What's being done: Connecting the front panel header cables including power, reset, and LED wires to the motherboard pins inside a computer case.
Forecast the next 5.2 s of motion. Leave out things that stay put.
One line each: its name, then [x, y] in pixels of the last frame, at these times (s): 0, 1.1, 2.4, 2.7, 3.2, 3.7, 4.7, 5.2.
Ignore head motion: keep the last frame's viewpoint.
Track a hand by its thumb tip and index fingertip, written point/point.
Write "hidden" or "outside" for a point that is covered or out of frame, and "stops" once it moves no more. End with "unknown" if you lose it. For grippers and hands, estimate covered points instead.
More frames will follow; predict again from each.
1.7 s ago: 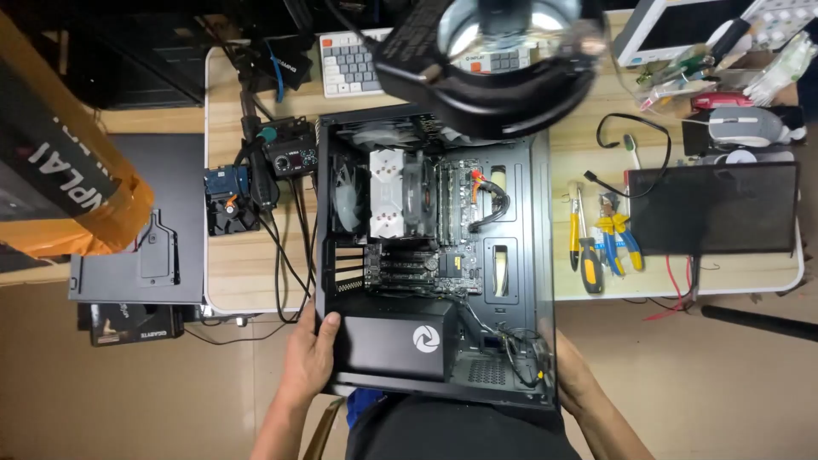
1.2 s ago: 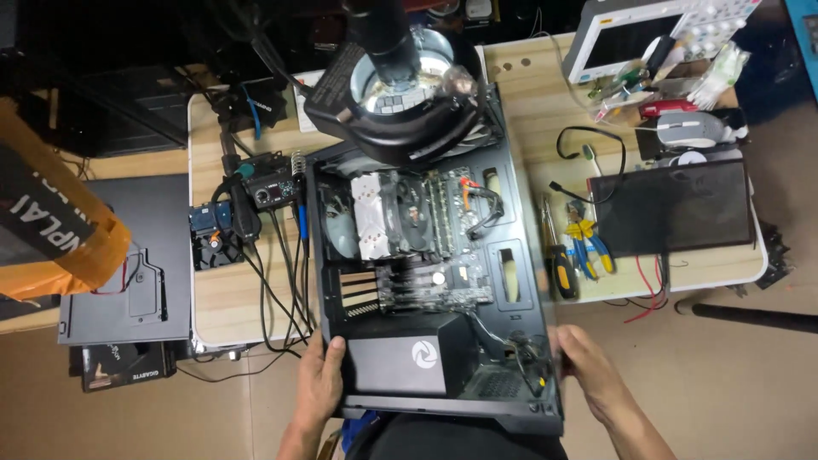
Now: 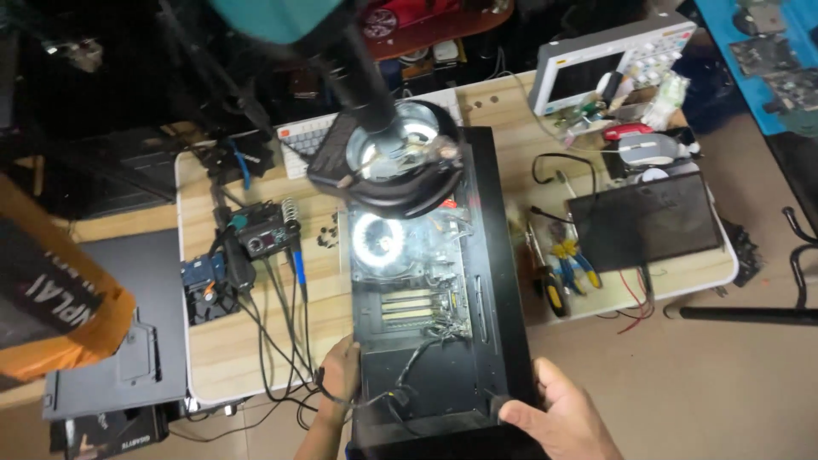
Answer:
left hand: [353, 344]/[363, 330] [331, 314]/[340, 290] [466, 228]/[471, 221] [470, 235]/[471, 227] [480, 238]/[473, 229] [435, 243]/[438, 232] [450, 245]/[450, 249] [453, 244]/[455, 239]
right hand: [503, 402]/[498, 371] [554, 336]/[540, 347] [490, 225]/[484, 229] [492, 235]/[491, 235] [473, 239]/[469, 231] [483, 234]/[481, 223] [463, 235]/[467, 211] [471, 243]/[474, 234]

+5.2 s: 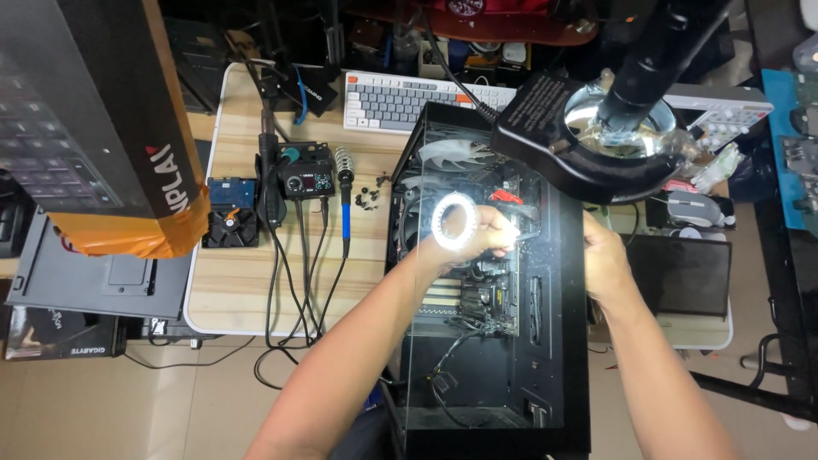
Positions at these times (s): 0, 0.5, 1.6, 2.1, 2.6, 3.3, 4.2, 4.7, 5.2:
left hand: [514, 241]/[513, 236] [506, 244]/[508, 247] [501, 245]/[503, 249] [498, 253]/[498, 256] [515, 258]/[510, 262] [504, 247]/[506, 250] [506, 262]/[503, 260] [505, 261]/[504, 269] [513, 268]/[511, 260]
right hand: [543, 244]/[550, 236] [538, 234]/[544, 232] [551, 237]/[545, 230] [549, 235]/[547, 224] [548, 239]/[541, 238] [546, 243]/[541, 243] [547, 237]/[541, 233] [553, 232]/[547, 226] [553, 232]/[546, 225]

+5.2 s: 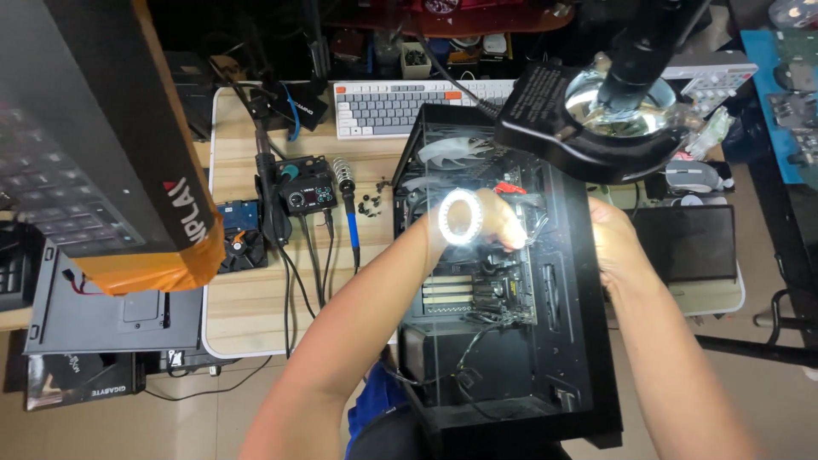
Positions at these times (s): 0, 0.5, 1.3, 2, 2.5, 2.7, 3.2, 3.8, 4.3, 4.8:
left hand: [520, 251]/[517, 244] [517, 240]/[515, 245] [506, 247]/[513, 244] [512, 243]/[513, 237] [502, 248]/[505, 246] [514, 248]/[511, 246] [514, 246]/[505, 251] [531, 245]/[504, 245] [517, 240]/[522, 235] [517, 238]/[515, 232]
right hand: [555, 211]/[547, 205] [564, 222]/[557, 213] [554, 212]/[550, 204] [559, 210]/[557, 187] [568, 203]/[557, 211] [561, 217]/[556, 224] [552, 211]/[553, 225] [562, 209]/[551, 214] [569, 214]/[559, 213] [570, 212]/[559, 217]

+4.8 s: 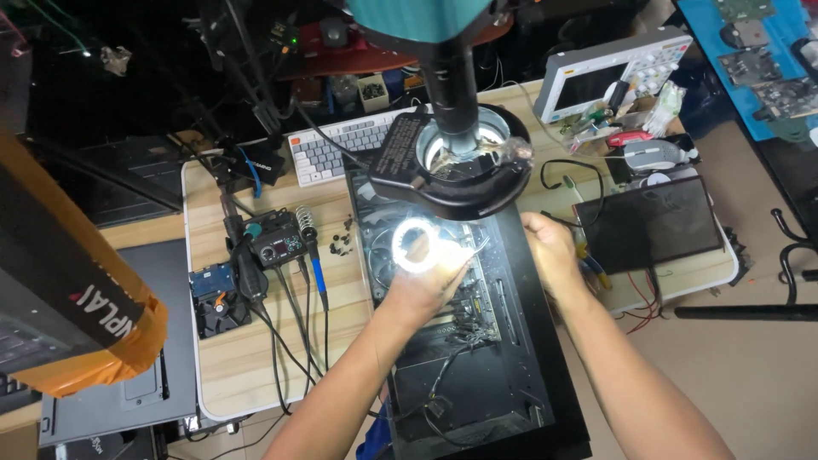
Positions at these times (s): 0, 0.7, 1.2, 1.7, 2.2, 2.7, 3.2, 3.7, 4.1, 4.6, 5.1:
left hand: [466, 259]/[462, 253] [487, 261]/[465, 271] [470, 271]/[458, 274] [469, 268]/[458, 268] [472, 265]/[469, 254] [477, 260]/[474, 254] [448, 254]/[464, 250] [446, 270]/[422, 236] [454, 270]/[457, 258] [480, 267]/[478, 267] [477, 263]/[478, 263]
right hand: [509, 224]/[500, 231] [508, 220]/[499, 219] [512, 238]/[502, 231] [499, 232]/[491, 233] [491, 244]/[487, 236] [504, 263]/[493, 256] [522, 271]/[522, 262] [513, 262]/[530, 218] [523, 253]/[526, 260] [517, 243]/[510, 240] [529, 240]/[523, 237]

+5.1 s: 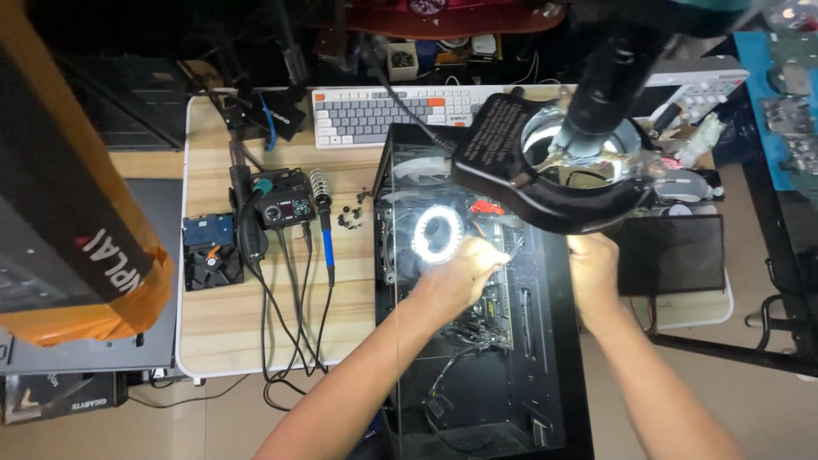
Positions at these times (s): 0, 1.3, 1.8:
left hand: [506, 265]/[504, 264] [498, 280]/[505, 258] [482, 269]/[489, 257]
right hand: [558, 249]/[554, 245] [548, 246]/[545, 243] [539, 245]/[537, 243]

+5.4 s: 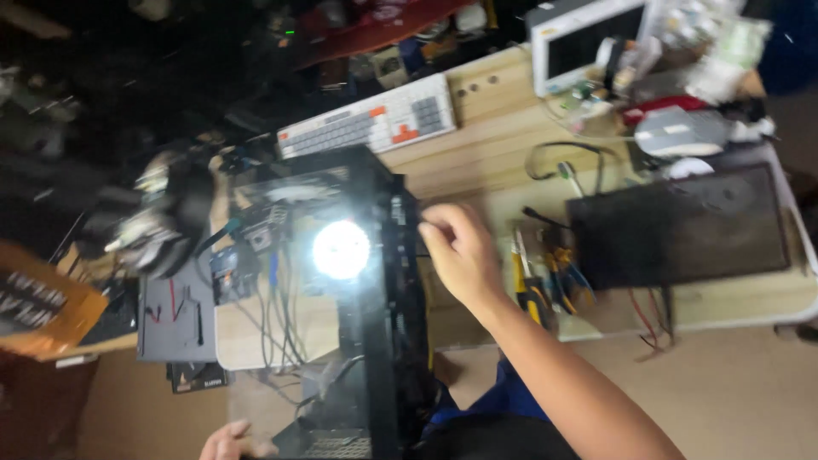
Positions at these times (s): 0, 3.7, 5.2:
black computer case with glass panel: hidden [338, 303] [367, 300]
black cable with blue connector: [419, 220] [444, 233] hidden
right hand: [426, 230]/[422, 222] [458, 228]/[452, 237] [433, 237]/[428, 232]

